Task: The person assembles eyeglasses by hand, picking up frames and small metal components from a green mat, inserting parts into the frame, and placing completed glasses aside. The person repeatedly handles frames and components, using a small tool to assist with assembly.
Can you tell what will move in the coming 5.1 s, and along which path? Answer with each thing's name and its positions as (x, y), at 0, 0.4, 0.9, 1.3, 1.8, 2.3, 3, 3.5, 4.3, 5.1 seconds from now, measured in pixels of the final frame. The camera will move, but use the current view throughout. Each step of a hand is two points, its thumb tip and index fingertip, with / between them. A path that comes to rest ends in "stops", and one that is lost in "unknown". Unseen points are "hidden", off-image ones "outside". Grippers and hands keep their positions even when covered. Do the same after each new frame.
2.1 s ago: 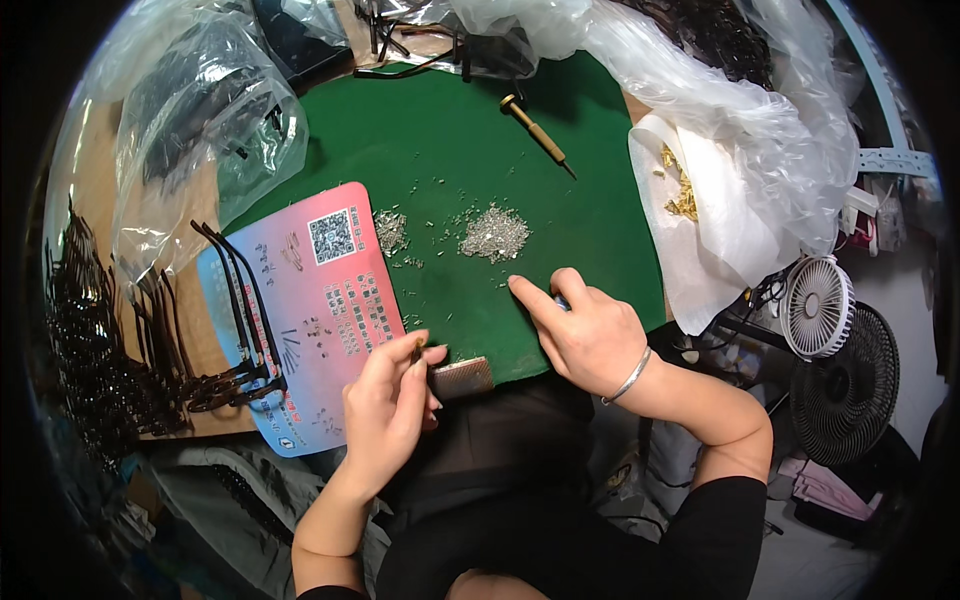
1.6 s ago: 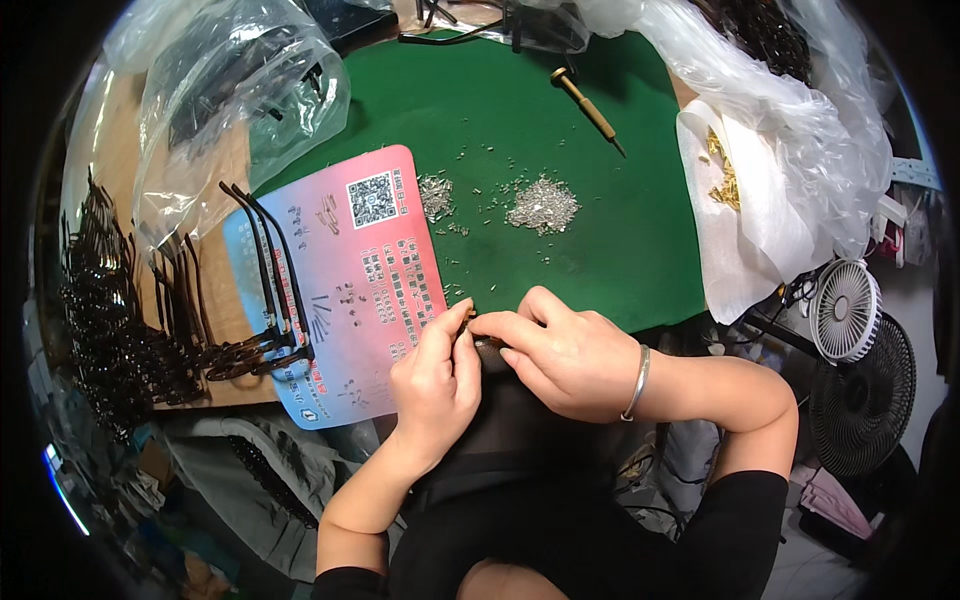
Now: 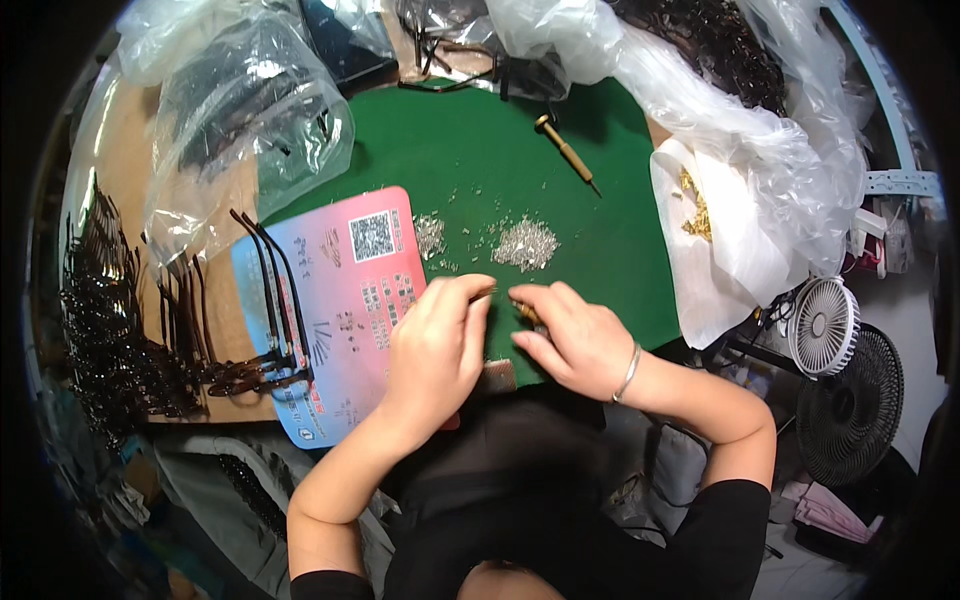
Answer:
brass-tipped gray electric screwdriver: (528, 315) (546, 329) (692, 216) (706, 213) (555, 355) (544, 342) (577, 316) (575, 316) (486, 361) (481, 369)
dark eyeglass temple arm: (450, 85) (489, 90) (377, 129) (429, 360) (465, 405) (482, 407) (464, 349) (441, 352) (453, 365) (457, 352)
left hand: (466, 292)/(470, 268) (479, 103)/(462, 87) (377, 154)/(378, 129) (438, 372)/(451, 324) (490, 405)/(511, 383) (498, 406)/(519, 387) (453, 363)/(465, 326) (442, 354)/(455, 325) (449, 359)/(455, 324) (449, 361)/(458, 317)
right hand: (521, 346)/(516, 302) (528, 344)/(527, 313) (694, 230)/(701, 221) (692, 236)/(693, 229) (517, 384)/(519, 368) (517, 393)/(514, 375) (559, 335)/(542, 296) (557, 336)/(538, 293) (493, 382)/(476, 348) (495, 383)/(474, 343)

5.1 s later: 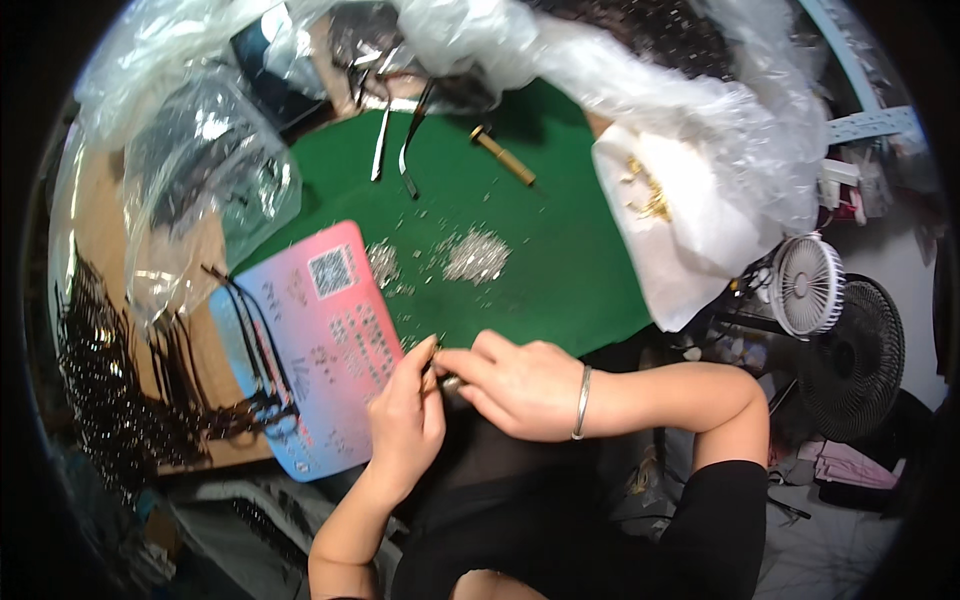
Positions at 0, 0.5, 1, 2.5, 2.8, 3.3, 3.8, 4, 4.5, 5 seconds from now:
brass-tipped gray electric screwdriver: (456, 382) (579, 124) (630, 48) (495, 311) (480, 309) (464, 354) (454, 347) (446, 349) (446, 340) (498, 306)
dark brown eyeglass frame front: hidden hidden (594, 22) (410, 421) (415, 422) (414, 424) (414, 425) (414, 426) (418, 421) (371, 351)
dark eyeglass temple arm: hidden (356, 412) (356, 421) (352, 421) (359, 422) (344, 412) (339, 404) (334, 395) (342, 387) (312, 305)
dark eyeglass temple arm: (429, 369) (364, 380) (393, 397) (413, 412) (409, 417) (406, 420) (404, 416) (403, 414) (408, 411) (324, 461)
left hand: (425, 379)/(428, 336) (335, 351)/(340, 331) (394, 369)/(387, 343) (381, 381)/(392, 353) (385, 380)/(392, 352) (383, 372)/(395, 348) (385, 370)/(395, 346) (379, 367)/(389, 343) (386, 360)/(389, 340) (333, 364)/(323, 319)
right hand: (471, 395)/(446, 359) (538, 137)/(558, 146) (641, 54)/(638, 49) (483, 338)/(453, 304) (474, 330)/(439, 299) (464, 363)/(427, 338) (450, 380)/(416, 360) (450, 359)/(407, 348) (444, 357)/(411, 334) (485, 340)/(450, 302)

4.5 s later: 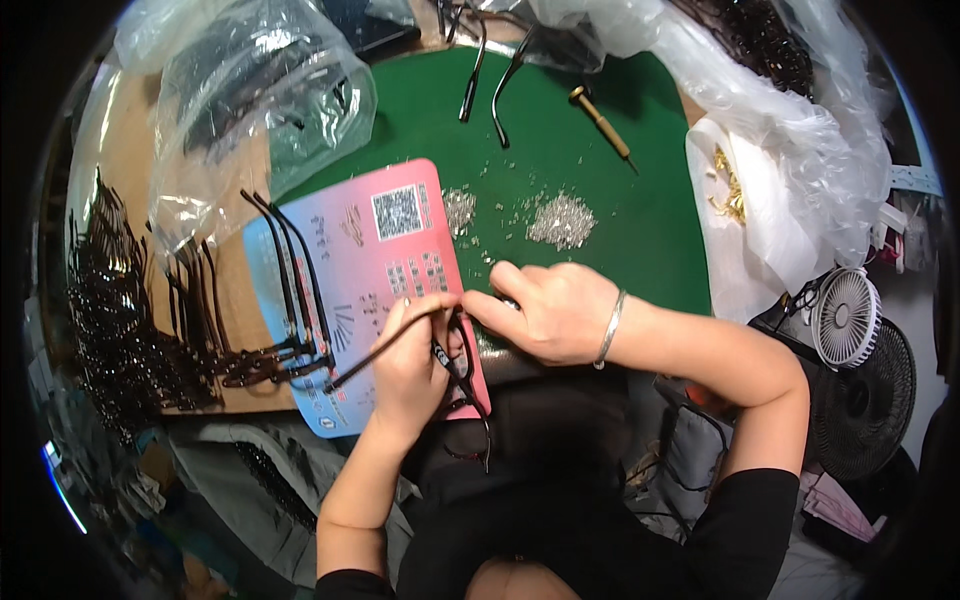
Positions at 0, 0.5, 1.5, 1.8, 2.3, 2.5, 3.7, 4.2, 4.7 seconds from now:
brass-tipped gray electric screwdriver: (509, 304) (572, 275) (554, 296) (520, 341) (519, 343) (515, 348) (536, 312) (591, 291) (576, 306)
dark brown eyeglass frame front: (470, 390) (430, 308) (406, 283) (407, 279) (409, 280) (413, 280) (373, 457) hidden hidden
dark eyeglass temple arm: (386, 343) (366, 248) (281, 251) (272, 232) (279, 242) (284, 240) (346, 414) (240, 203) hidden
dark eyeglass temple arm: (456, 376) (360, 427) (409, 435) (415, 451) (424, 459) (419, 458) (386, 438) (291, 220) hidden
left hand: (437, 318)/(447, 296) (382, 318)/(378, 266) (461, 366)/(459, 357) (457, 365)/(449, 359) (451, 366)/(449, 364) (449, 366)/(450, 365) (393, 446)/(349, 401) (310, 275)/(304, 247) (373, 216)/(381, 201)
right hand: (503, 322)/(472, 293) (551, 309)/(522, 263) (539, 326)/(505, 288) (515, 369)/(475, 354) (517, 369)/(473, 355) (517, 372)/(474, 358) (535, 332)/(516, 297) (579, 315)/(565, 273) (563, 328)/(552, 286)

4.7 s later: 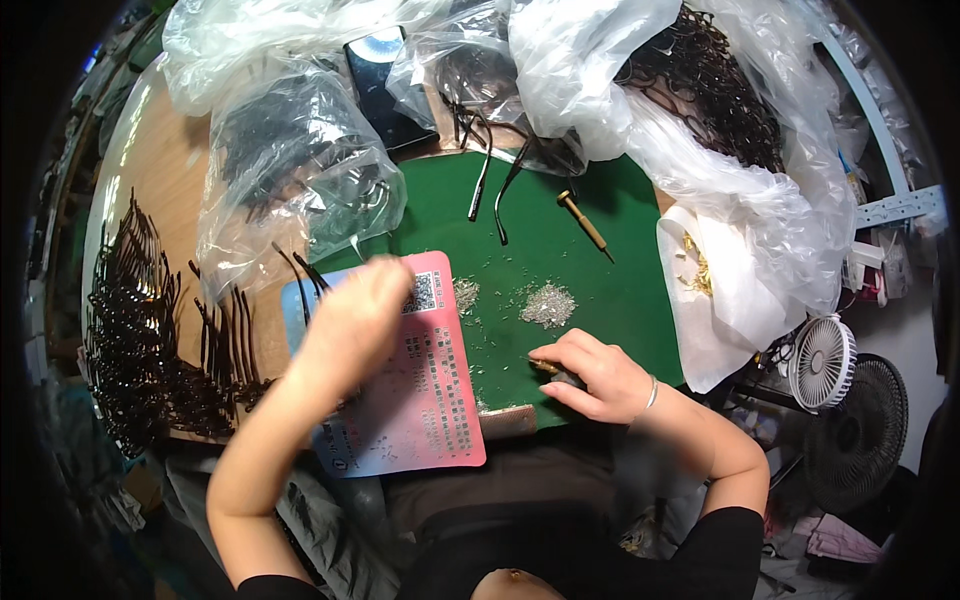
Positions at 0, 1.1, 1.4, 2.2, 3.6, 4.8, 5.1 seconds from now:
brass-tipped gray electric screwdriver: (558, 374) (681, 243) (696, 296) (554, 397) (589, 368) (506, 403) (506, 406)
dark eyeglass temple arm: hidden (474, 414) (485, 422) (521, 437) (467, 402) (476, 399) (478, 393)
left hand: (394, 293)/(401, 282) (469, 424)/(478, 391) (486, 435)/(495, 407) (511, 437)/(528, 423) (473, 406)/(475, 385) (474, 400)/(476, 379) (476, 398)/(480, 379)
right hand: (547, 392)/(538, 358) (678, 251)/(680, 248) (668, 308)/(667, 300) (529, 432)/(533, 425) (576, 387)/(557, 352) (505, 408)/(486, 400) (505, 413)/(486, 386)

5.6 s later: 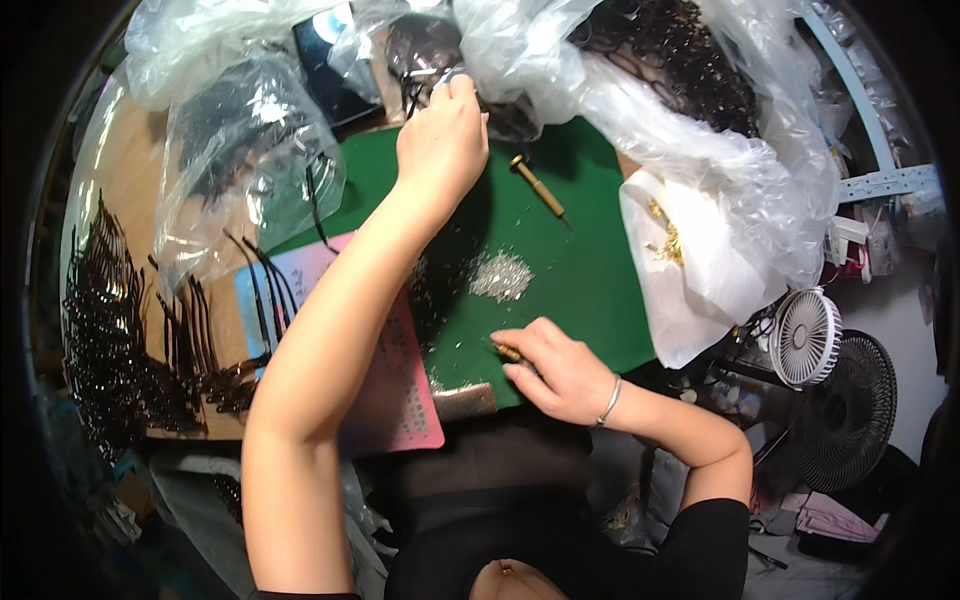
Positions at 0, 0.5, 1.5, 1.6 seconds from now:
brass-tipped gray electric screwdriver: (514, 357) (551, 347) (544, 381) (544, 380)
dark curved eyeglass temple arm: (458, 133) (462, 110) (476, 410) (474, 412)
left hand: (478, 113)/(463, 92) (468, 128)/(453, 104) (491, 414)/(507, 394) (490, 414)/(505, 395)
right hand: (514, 370)/(499, 337) (552, 361)/(543, 332) (513, 399)/(517, 387) (513, 399)/(516, 386)

